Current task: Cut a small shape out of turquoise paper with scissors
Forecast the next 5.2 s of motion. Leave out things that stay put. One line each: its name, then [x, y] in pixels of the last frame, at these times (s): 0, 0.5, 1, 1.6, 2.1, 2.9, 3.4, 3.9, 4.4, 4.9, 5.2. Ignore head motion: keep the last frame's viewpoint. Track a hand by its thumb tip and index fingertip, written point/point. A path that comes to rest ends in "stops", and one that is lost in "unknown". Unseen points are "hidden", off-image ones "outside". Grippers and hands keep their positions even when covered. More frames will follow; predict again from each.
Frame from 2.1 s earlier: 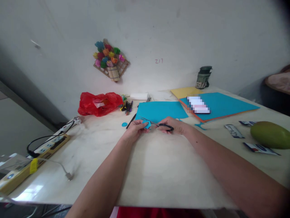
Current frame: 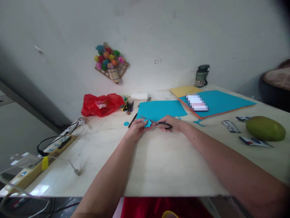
black-handled scissors: [157, 122] [158, 122] [158, 123] [157, 123] [157, 123] [157, 123] [158, 120] [158, 114] [157, 116] [157, 115] [159, 113]
small turquoise paper piece: [148, 123] [148, 123] [149, 123] [149, 123] [149, 122] [149, 123] [149, 124] [151, 126] [152, 128] [151, 124] [151, 124]
left hand: [148, 121]/[148, 123] [148, 122]/[147, 122] [147, 121]/[147, 122] [147, 121]/[146, 122] [148, 121]/[147, 122] [148, 121]/[147, 122] [150, 123]/[147, 123] [151, 124]/[149, 125] [153, 125]/[150, 127] [150, 120]/[150, 124] [152, 124]/[149, 124]
right hand: [157, 127]/[158, 130] [157, 126]/[158, 129] [157, 125]/[161, 129] [157, 126]/[158, 129] [156, 126]/[157, 129] [155, 126]/[156, 129] [157, 124]/[158, 125] [156, 124]/[154, 118] [155, 124]/[154, 119] [155, 124]/[154, 117] [155, 121]/[156, 115]

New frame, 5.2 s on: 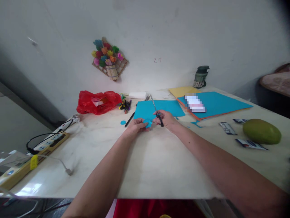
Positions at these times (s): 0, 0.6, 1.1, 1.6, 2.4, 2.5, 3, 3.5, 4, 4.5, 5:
black-handled scissors: [157, 113] [155, 114] [157, 116] [157, 121] [155, 122] stops
right hand: [152, 121]/[153, 115] [151, 123]/[152, 115] [154, 120]/[155, 119] [154, 124]/[156, 126] [154, 126]/[156, 127] stops

